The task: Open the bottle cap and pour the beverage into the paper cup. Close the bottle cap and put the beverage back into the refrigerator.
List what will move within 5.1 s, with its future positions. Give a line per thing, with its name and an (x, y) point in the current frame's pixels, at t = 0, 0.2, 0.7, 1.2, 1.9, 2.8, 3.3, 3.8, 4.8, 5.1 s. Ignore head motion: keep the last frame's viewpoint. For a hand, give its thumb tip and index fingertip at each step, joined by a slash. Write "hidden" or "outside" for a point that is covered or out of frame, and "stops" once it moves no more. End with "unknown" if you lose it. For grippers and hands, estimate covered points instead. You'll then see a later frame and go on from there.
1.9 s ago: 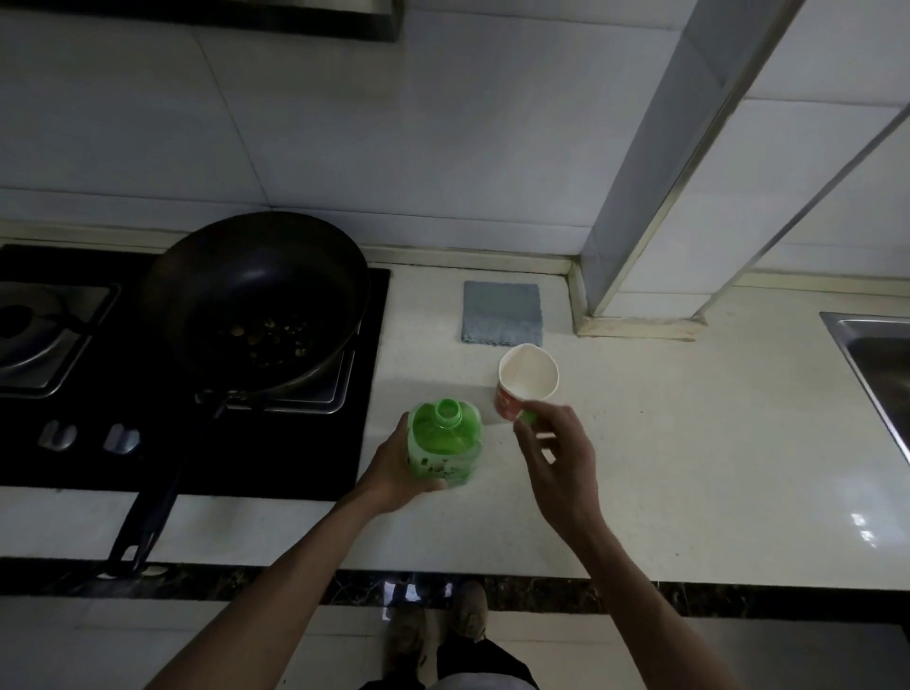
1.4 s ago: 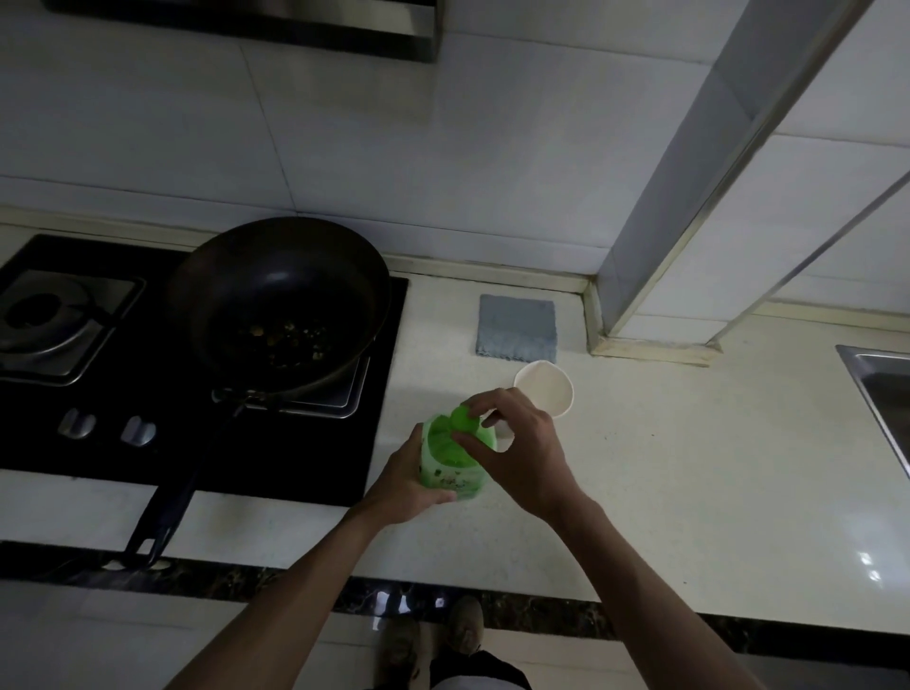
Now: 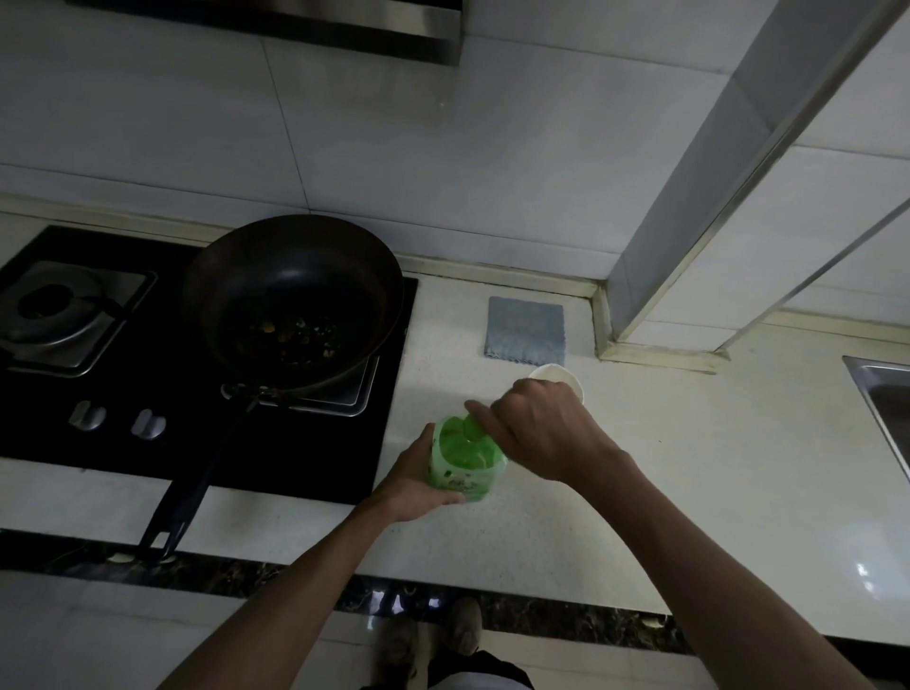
green tea bottle: (466, 460) (466, 460) (465, 461) (465, 462) (473, 461) (471, 414) (434, 276) (10, 336) hidden hidden
green bottle cap: (475, 425) (478, 424) (479, 424) (476, 430) (486, 431) (498, 360) (479, 129) outside hidden hidden
left hand: (467, 498)/(456, 435) (466, 498)/(455, 435) (469, 497)/(456, 434) (469, 498)/(455, 433) (479, 505)/(461, 436) (420, 443)/(443, 401) (348, 281)/(391, 300) outside/(54, 382) unknown
right hand: (467, 401)/(497, 427) (476, 438)/(466, 400) (459, 429)/(481, 412) (475, 436)/(463, 412) (473, 485)/(497, 428) (469, 432)/(493, 358) (448, 268)/(474, 156) outside unknown

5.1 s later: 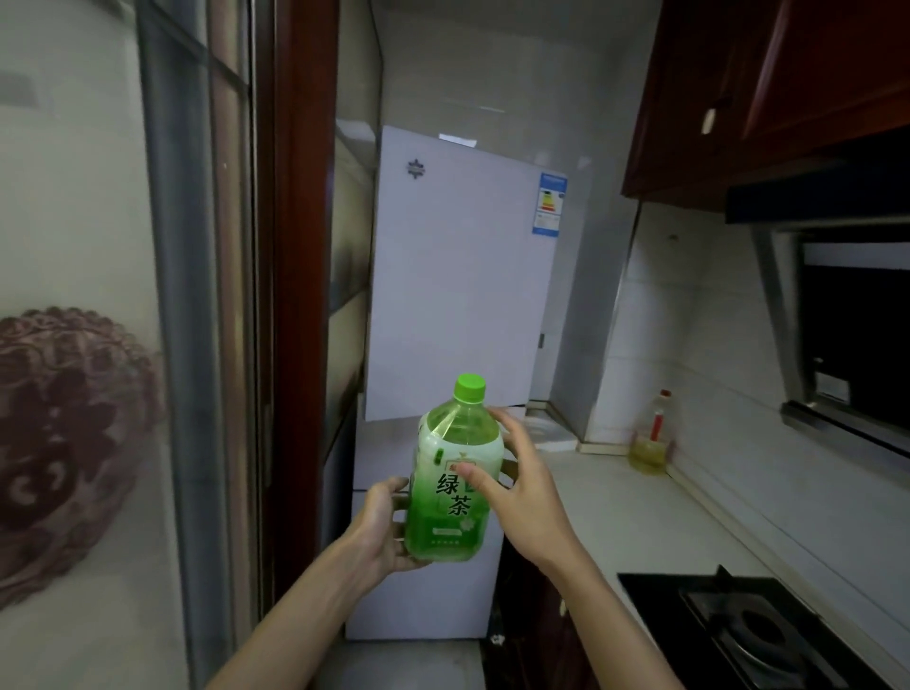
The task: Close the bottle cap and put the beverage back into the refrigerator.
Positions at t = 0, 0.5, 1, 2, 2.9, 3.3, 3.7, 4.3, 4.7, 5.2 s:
green tea bottle: (455, 479) (396, 447) (397, 397) (361, 365) (355, 356) (352, 363) (349, 366) (406, 374) (452, 372) (548, 371)
green bottle cap: (469, 388) (403, 372) (399, 339) (360, 317) (353, 308) (349, 315) (347, 317) (410, 325) (459, 325) (561, 320)
white upper refrigerator door: (462, 277) (462, 277) (462, 277) (462, 277) (462, 277) (476, 279) (480, 275) (528, 308) (587, 321) (618, 315)
left hand: (407, 484)/(428, 502) (357, 455)/(380, 470) (365, 408)/(386, 419) (342, 382)/(356, 387) (364, 374)/(349, 368) (362, 383)/(345, 374) (359, 387)/(343, 377) (410, 396)/(399, 384) (453, 394)/(445, 379) (542, 395)/(541, 380)
right hand: (456, 462)/(478, 410) (395, 429)/(414, 386) (400, 380)/(411, 348) (359, 348)/(367, 326) (361, 299)/(353, 297) (359, 307)/(356, 306) (384, 320)/(377, 313) (478, 351)/(467, 342) (531, 363)/(556, 345) (590, 370)/(618, 348)

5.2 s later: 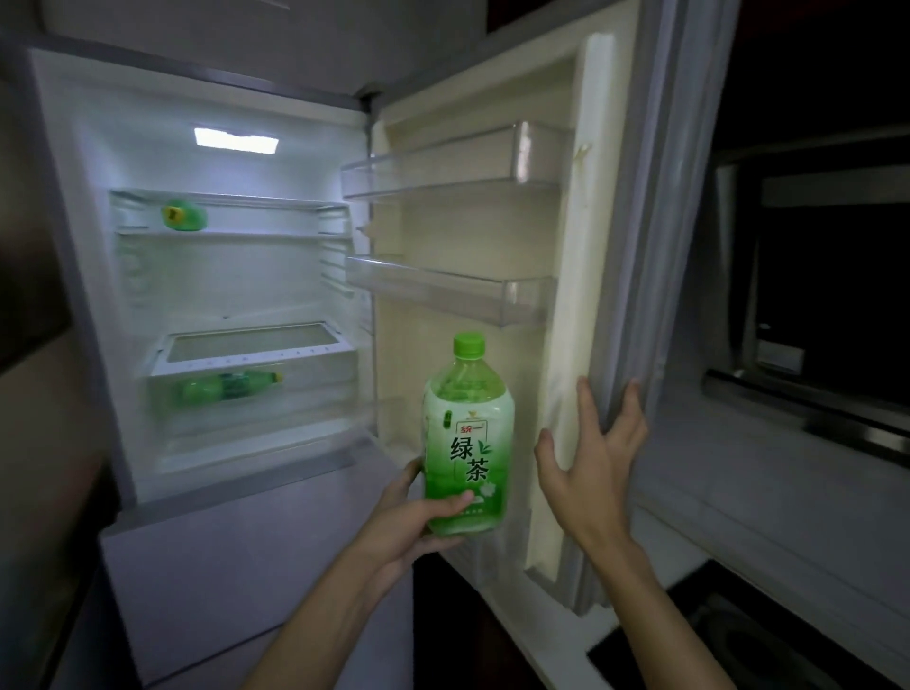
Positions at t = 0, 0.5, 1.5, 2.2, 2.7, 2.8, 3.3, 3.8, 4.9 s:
green tea bottle: (468, 445) (561, 427) (374, 433) (231, 419) (230, 379) (226, 364) (214, 319) (212, 313) (202, 313)
green bottle cap: (469, 344) (577, 330) (377, 334) (219, 327) (219, 300) (220, 289) (208, 253) (206, 254) (191, 259)
left hand: (477, 508)/(454, 458) (577, 480)/(551, 442) (390, 486)/(364, 446) (227, 457)/(208, 437) (197, 400)/(212, 406) (183, 388)/(207, 398) (178, 346)/(203, 353) (176, 337)/(188, 343) (173, 319)/(185, 316)
right hand: (546, 432)/(581, 382) (613, 397)/(624, 362) (376, 413)/(401, 360) (219, 380)/(228, 346) (222, 339)/(228, 315) (221, 325)/(226, 303) (211, 287)/(217, 265) (206, 282)/(212, 265) (195, 286)/(205, 269)

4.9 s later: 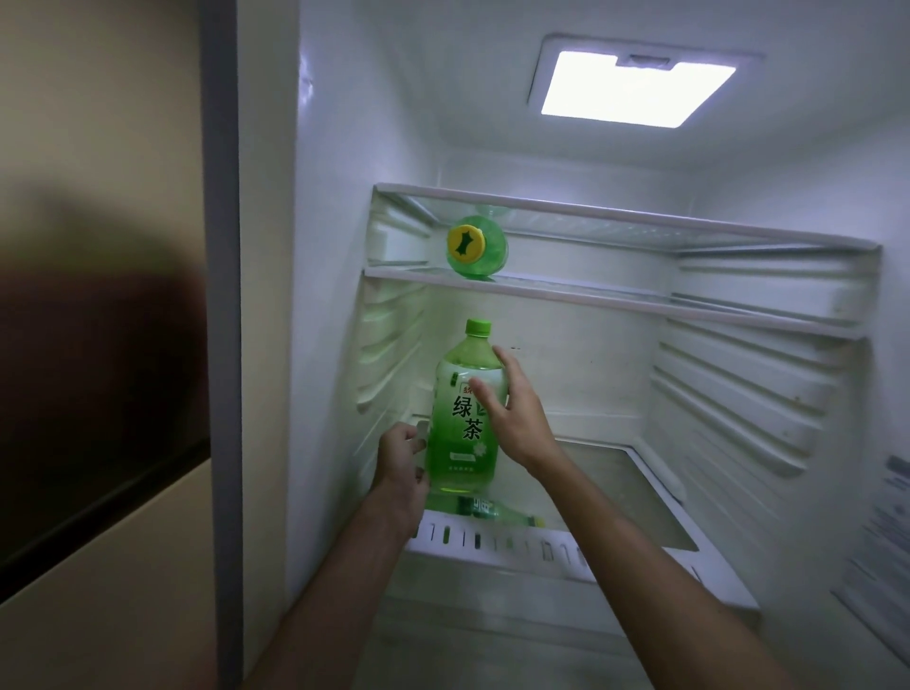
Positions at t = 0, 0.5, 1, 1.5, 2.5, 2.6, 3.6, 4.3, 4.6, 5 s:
left hand: (421, 436)/(441, 436) (484, 444)/(449, 381) (507, 505)/(477, 433) outside/(456, 638) unknown
right hand: (470, 376)/(492, 344) (518, 409)/(544, 364) (558, 507)/(574, 447) outside/(604, 634) unknown

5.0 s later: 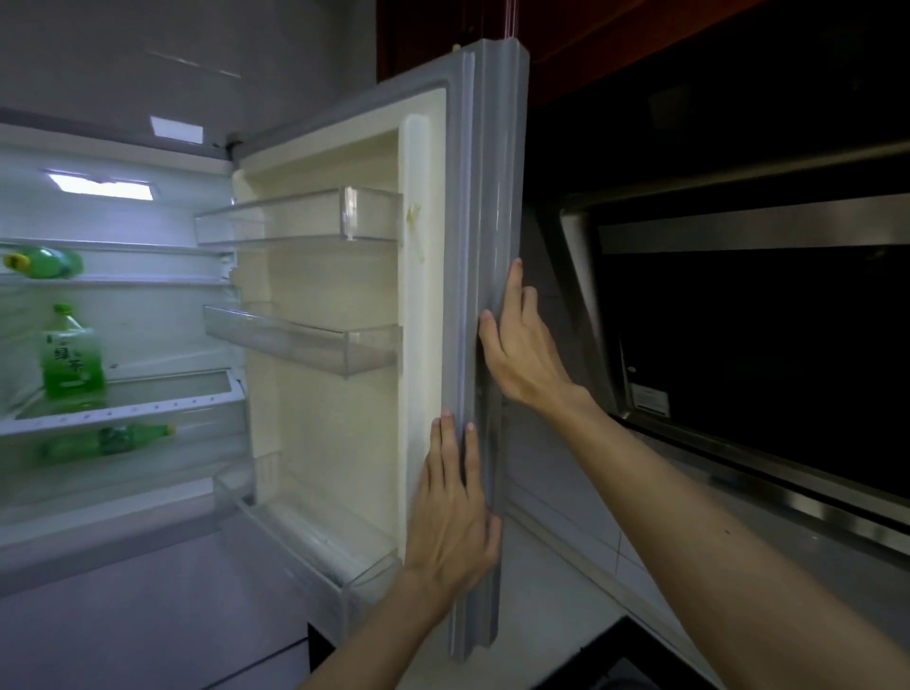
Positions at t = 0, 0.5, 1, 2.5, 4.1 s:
white upper refrigerator door: (377, 341) (345, 357) (135, 341) (66, 313) (81, 296)
left hand: (483, 513)/(460, 430) (423, 541)/(384, 451) (164, 560)/(62, 489) outside outside
right hand: (483, 306)/(518, 254) (410, 323)/(447, 253) (54, 384)/(106, 254) outside outside

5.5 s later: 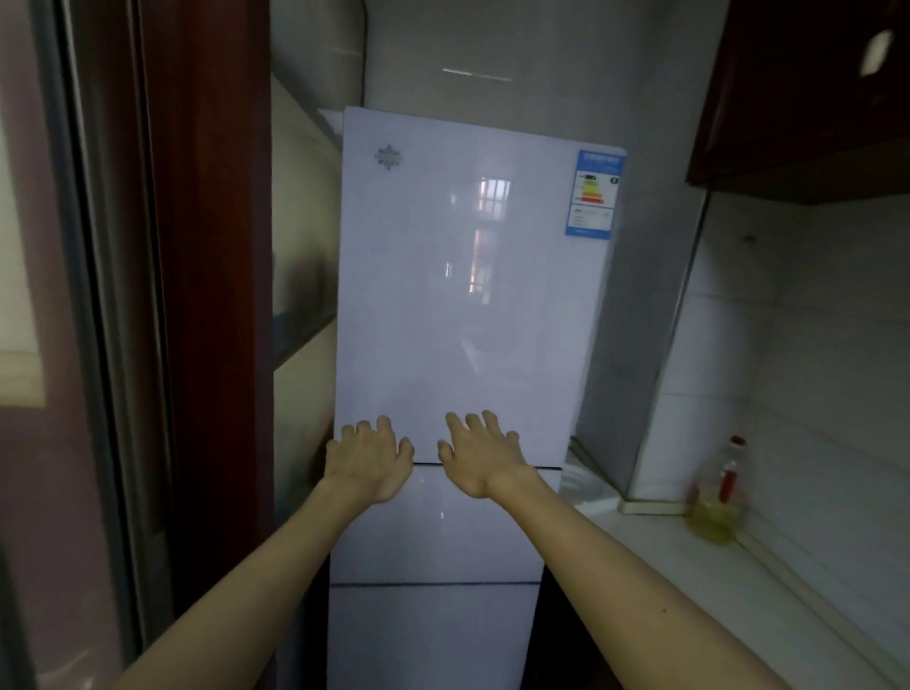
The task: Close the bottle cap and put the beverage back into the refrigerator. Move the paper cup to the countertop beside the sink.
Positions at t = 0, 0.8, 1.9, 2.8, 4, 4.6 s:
left hand: (403, 436)/(383, 436) (532, 684)/(470, 660) unknown
right hand: (444, 439)/(453, 414) (570, 685)/(559, 604) unknown

